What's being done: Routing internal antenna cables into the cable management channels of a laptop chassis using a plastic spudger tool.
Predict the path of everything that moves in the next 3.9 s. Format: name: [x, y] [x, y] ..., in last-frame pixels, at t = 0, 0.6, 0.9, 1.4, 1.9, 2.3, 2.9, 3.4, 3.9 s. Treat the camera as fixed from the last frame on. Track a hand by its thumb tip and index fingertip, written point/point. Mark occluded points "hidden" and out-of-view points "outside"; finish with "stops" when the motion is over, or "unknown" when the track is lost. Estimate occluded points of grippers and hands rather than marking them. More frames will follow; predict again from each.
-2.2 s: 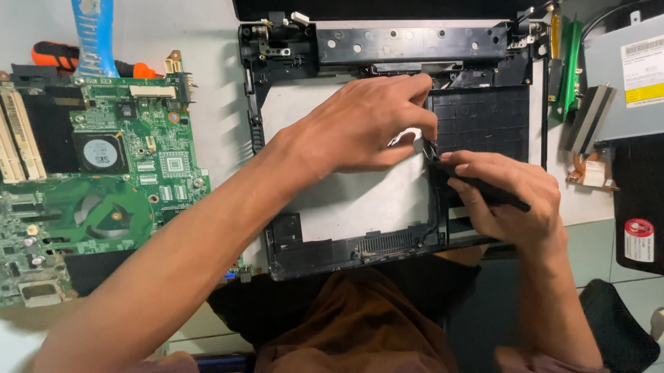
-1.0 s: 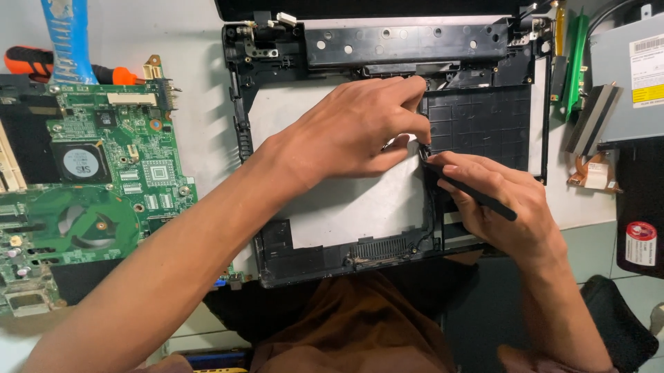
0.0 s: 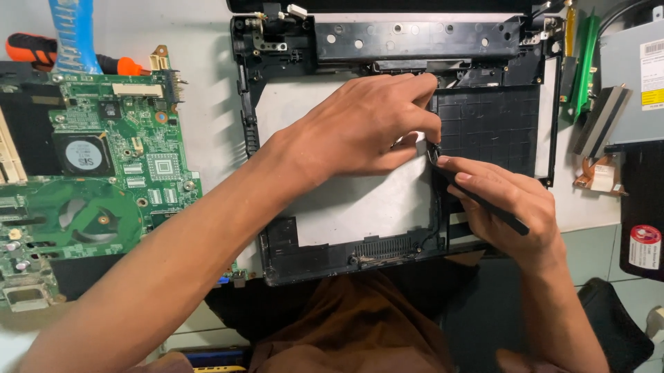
black tweezers: [479, 198] [478, 195] [479, 191] [480, 184] [474, 178] [552, 192] [478, 194] [603, 197] [502, 93]
thin black antenna cable: [431, 148] [430, 150] [431, 150] [430, 148] [429, 148] [433, 151] [433, 152] [437, 136] [441, 130]
left hand: [412, 142]/[419, 138] [412, 144]/[417, 139] [411, 145]/[418, 140] [411, 145]/[417, 140] [412, 145]/[419, 140] [410, 144]/[419, 142] [403, 140]/[419, 137] [408, 118]/[411, 119] [415, 123]/[415, 116]
right hand: [454, 191]/[459, 176] [451, 187]/[459, 173] [452, 186]/[458, 168] [462, 178]/[464, 162] [457, 178]/[459, 157] [506, 190]/[530, 168] [455, 191]/[459, 174] [585, 187]/[587, 172] [496, 85]/[486, 77]

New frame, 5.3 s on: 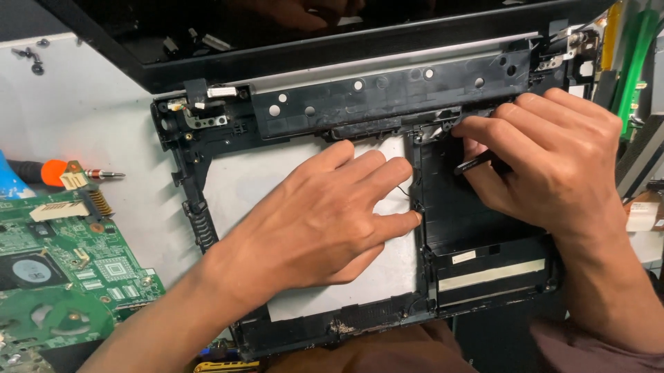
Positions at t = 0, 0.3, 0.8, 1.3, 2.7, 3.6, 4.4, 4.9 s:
black tweezers: [481, 159] [478, 157] [481, 143] [472, 136] [536, 253] [505, 251] [506, 246] [505, 244]
thin black antenna cable: [406, 193] [404, 191] hidden hidden [423, 227] stops
left hand: [387, 219]/[394, 218] [392, 216]/[394, 209] [384, 253]/[415, 240] [383, 242]/[412, 228] [389, 222]/[405, 217] stops
right hand: [475, 136]/[470, 132] [476, 133]/[470, 130] [480, 123]/[474, 124] [474, 126]/[467, 118] [487, 239]/[482, 238] [456, 237]/[459, 236] [456, 229]/[462, 230] [456, 228]/[462, 230]

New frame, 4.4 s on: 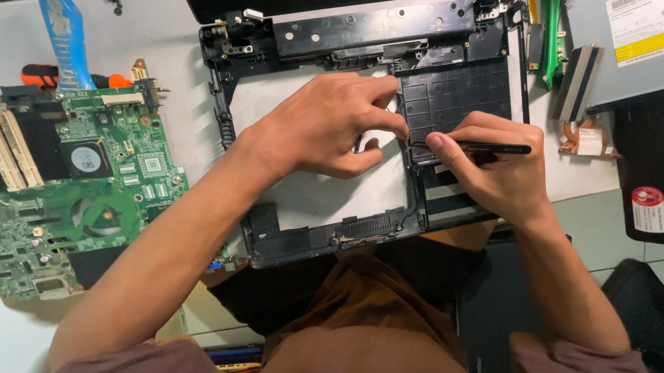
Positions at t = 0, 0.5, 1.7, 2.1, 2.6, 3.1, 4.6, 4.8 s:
black tweezers: [473, 146] [473, 146] [470, 149] [472, 148] [474, 146] [470, 147] [464, 149] [460, 154]
thin black antenna cable: [406, 140] [406, 141] [397, 118] [398, 118] [404, 141] stops

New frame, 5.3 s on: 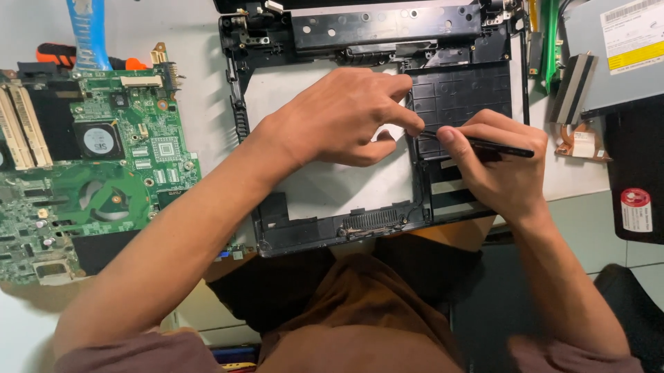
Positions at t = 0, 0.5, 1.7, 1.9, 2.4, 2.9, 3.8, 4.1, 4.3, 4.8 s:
thin black antenna cable: [414, 138] [414, 137] [405, 107] [402, 107] stops
left hand: [391, 134]/[411, 127] [391, 132]/[415, 126] [383, 131]/[400, 125] [382, 135]/[402, 126] [365, 139]/[406, 129] [365, 139]/[408, 132] [368, 139]/[405, 129] [368, 136]/[403, 131] [369, 138]/[410, 132] [369, 142]/[409, 122]
right hand: [444, 131]/[447, 135] [437, 135]/[441, 133] [444, 130]/[447, 132] [443, 130]/[446, 130] [453, 121]/[454, 125] [454, 121]/[453, 126] [451, 121]/[450, 126] stops

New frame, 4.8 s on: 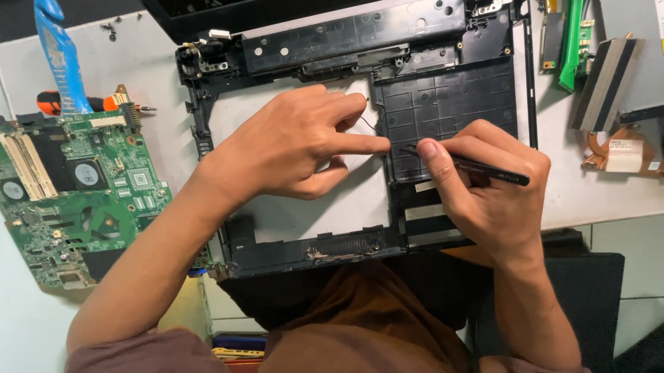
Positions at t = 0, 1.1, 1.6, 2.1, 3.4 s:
black tweezers: [467, 164] [451, 170] [447, 173] [448, 178] [440, 181]
thin black antenna cable: [370, 125] [370, 130] [381, 159] stops
left hand: [341, 164]/[381, 143] [343, 162]/[385, 146] [341, 156]/[377, 149] [350, 152]/[377, 146] [343, 151]/[381, 148]
right hand: [424, 145]/[429, 151] [409, 159]/[415, 164] [404, 160]/[408, 164] stops

